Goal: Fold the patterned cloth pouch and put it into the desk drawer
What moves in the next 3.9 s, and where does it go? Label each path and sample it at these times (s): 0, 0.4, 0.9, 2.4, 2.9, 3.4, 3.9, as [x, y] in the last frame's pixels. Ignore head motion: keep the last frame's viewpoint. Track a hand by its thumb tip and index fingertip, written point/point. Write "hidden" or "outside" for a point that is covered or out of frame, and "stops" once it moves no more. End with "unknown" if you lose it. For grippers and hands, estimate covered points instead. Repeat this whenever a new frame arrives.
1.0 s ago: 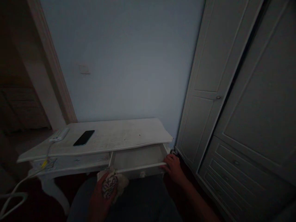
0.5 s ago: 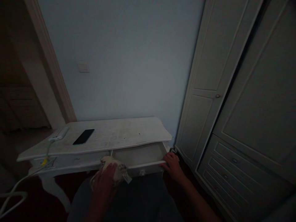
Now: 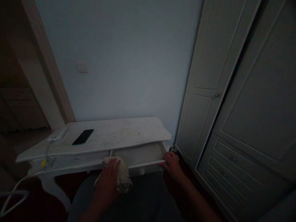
patterned beige cloth pouch: [119, 174] [128, 169] [115, 175] [147, 158] [146, 166] [161, 164] [161, 165]
left hand: [117, 181]/[120, 164] [137, 171]/[143, 161] [110, 180]/[120, 167] [156, 173]/[161, 158] [129, 171]/[127, 169] [131, 172]/[128, 167] [128, 174]/[127, 168]
right hand: [160, 161]/[162, 162] [159, 161]/[162, 162] [158, 162]/[162, 162] [150, 176]/[151, 156] [147, 175]/[149, 157] [164, 168]/[161, 155] [166, 168]/[159, 156]

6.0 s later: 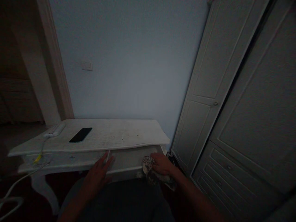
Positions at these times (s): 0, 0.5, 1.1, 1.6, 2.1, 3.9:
patterned beige cloth pouch: [154, 172] [114, 178] [165, 167] [123, 172] [145, 161] [137, 174]
white desk drawer: [133, 162] [137, 160] [133, 165] [135, 172] stops
left hand: [107, 177]/[113, 159] [112, 174]/[115, 171] [125, 181]/[129, 176] [120, 199]/[126, 193] [123, 199]/[128, 193] [123, 198]/[130, 188]
right hand: [153, 166]/[151, 160] [114, 180]/[116, 165] [167, 163]/[163, 151] [121, 183]/[116, 168] [146, 158]/[145, 151] [133, 185]/[132, 182]

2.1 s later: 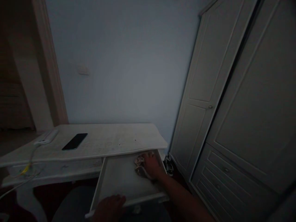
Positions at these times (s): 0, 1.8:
patterned beige cloth pouch: [143, 166] [135, 180]
right hand: [144, 162]/[143, 155] [131, 192]/[130, 189]

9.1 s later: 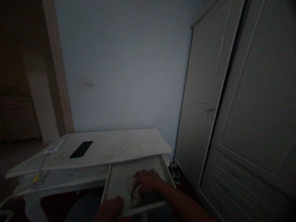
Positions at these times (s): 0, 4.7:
left hand: [124, 217]/[122, 210] [128, 220]/[130, 189]

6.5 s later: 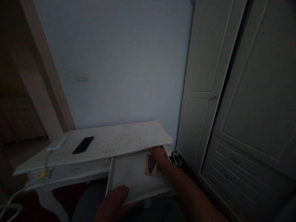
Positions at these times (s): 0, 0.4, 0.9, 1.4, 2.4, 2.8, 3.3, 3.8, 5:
patterned beige cloth pouch: hidden [158, 176] [154, 177] [149, 180] [124, 181] [121, 176] [121, 172] [126, 174] [128, 171]
left hand: [131, 206]/[130, 194] [134, 204]/[130, 194] [133, 204]/[131, 194] [133, 205]/[132, 194] [134, 204]/[136, 191] [135, 203]/[133, 191] [134, 205]/[134, 189] [137, 203]/[137, 190] [135, 205]/[135, 196]

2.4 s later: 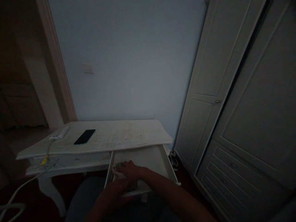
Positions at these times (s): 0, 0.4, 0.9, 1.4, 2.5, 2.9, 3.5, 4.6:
patterned beige cloth pouch: [121, 175] [118, 170] [120, 166] [124, 169] [126, 165] [141, 167] [143, 163] [160, 199]
left hand: [130, 198]/[133, 185] [131, 197]/[130, 185] [130, 198]/[132, 184] [133, 197]/[134, 184] [131, 198]/[132, 189] [131, 198]/[130, 189] [119, 199]/[123, 194] [104, 203]/[104, 196]
right hand: [123, 186]/[116, 172] [116, 185]/[114, 172] [117, 169]/[121, 154] [117, 179]/[115, 175] [120, 166]/[124, 154] [136, 167]/[140, 153] [138, 163]/[141, 149] [159, 201]/[154, 181]

